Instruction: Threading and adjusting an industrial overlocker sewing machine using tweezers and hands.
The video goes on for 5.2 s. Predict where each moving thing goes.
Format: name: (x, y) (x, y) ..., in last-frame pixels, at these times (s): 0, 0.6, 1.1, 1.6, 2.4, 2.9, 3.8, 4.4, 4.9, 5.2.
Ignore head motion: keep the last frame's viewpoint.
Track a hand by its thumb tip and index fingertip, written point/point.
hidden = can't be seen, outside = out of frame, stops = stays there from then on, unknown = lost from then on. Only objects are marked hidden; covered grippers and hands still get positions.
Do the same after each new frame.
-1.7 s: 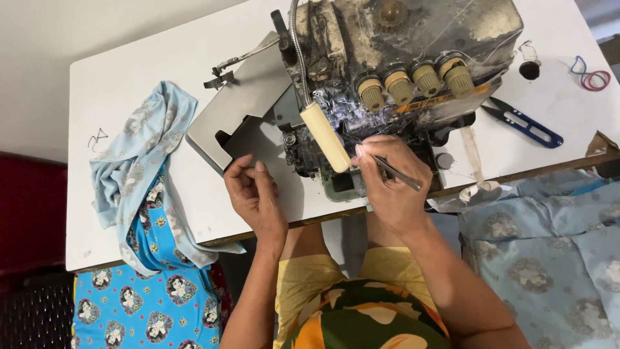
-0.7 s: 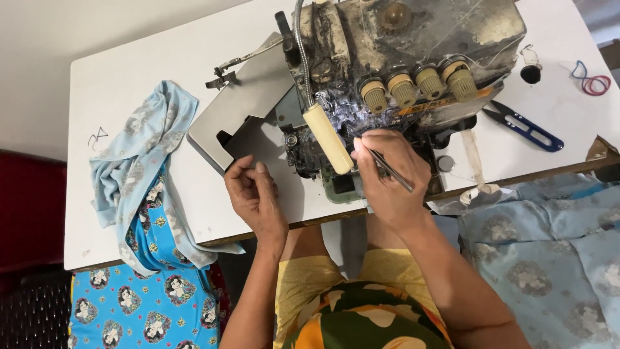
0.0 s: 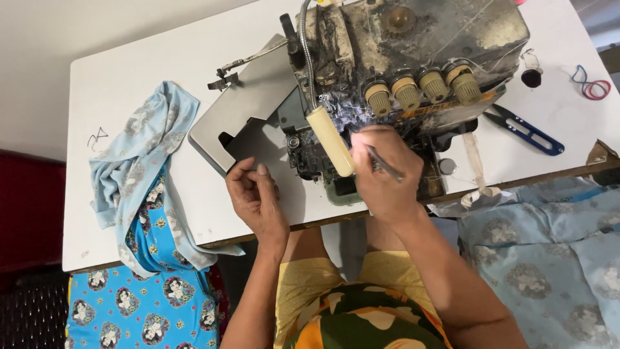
metal tweezers: (377, 160) (419, 175) (465, 204) (501, 206) (511, 118) hidden hidden hidden hidden hidden
thin white thread strand: hidden (351, 142) (378, 159) (383, 159) (376, 180) (374, 182) (375, 173) (386, 179) (383, 176) (387, 171)
left hand: (261, 169)/(253, 164) (319, 188)/(313, 184) (381, 184)/(391, 180) (389, 185)/(394, 185) (365, 204)/(376, 209) (387, 230)/(396, 230) unknown
right hand: (357, 140)/(354, 144) (384, 161)/(396, 164) (421, 195)/(431, 197) (463, 197)/(473, 196) (548, 139)/(538, 86) (384, 266)/(379, 191) (386, 203)/(377, 198) (389, 209)/(382, 206) (388, 207)/(383, 206) (394, 197)/(392, 199)

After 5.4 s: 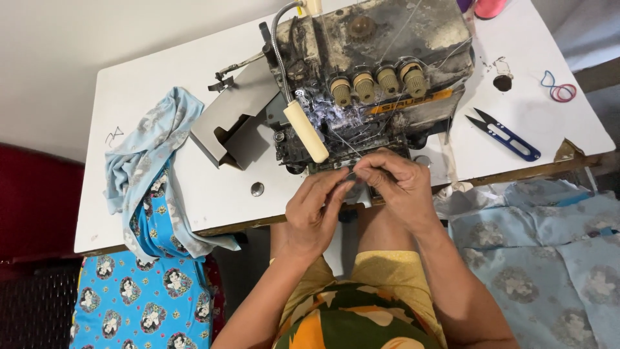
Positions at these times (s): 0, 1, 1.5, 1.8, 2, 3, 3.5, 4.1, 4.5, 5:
left hand: (348, 182)/(346, 170) (348, 181)/(340, 165) (337, 174)/(344, 177) (327, 178)/(340, 186) (317, 180)/(336, 185) (321, 181)/(340, 198) (351, 342)/(397, 341) (349, 175)/(346, 168) (324, 173)/(336, 180) (348, 169)/(353, 170)
right hand: (355, 171)/(355, 171) (357, 163)/(356, 166) (348, 178)/(346, 173) (349, 175)/(349, 175) (353, 169)/(354, 170) (354, 170)/(356, 172) (355, 166)/(356, 165) (354, 170)/(356, 172) (356, 166)/(358, 168) (409, 145)/(405, 134)

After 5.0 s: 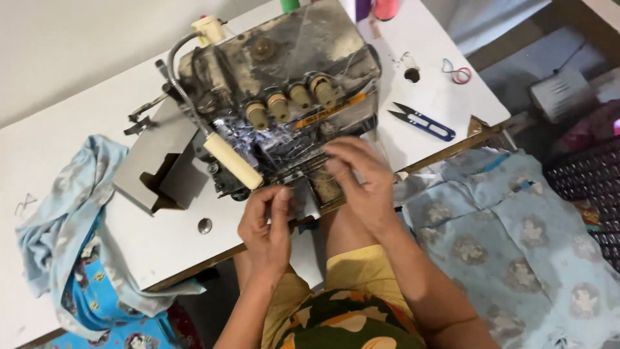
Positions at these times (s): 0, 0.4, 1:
thin white thread strand: (287, 170) (275, 176) (270, 175)
right hand: (333, 157)/(326, 147) (374, 131)/(388, 125) (417, 147)/(419, 132)

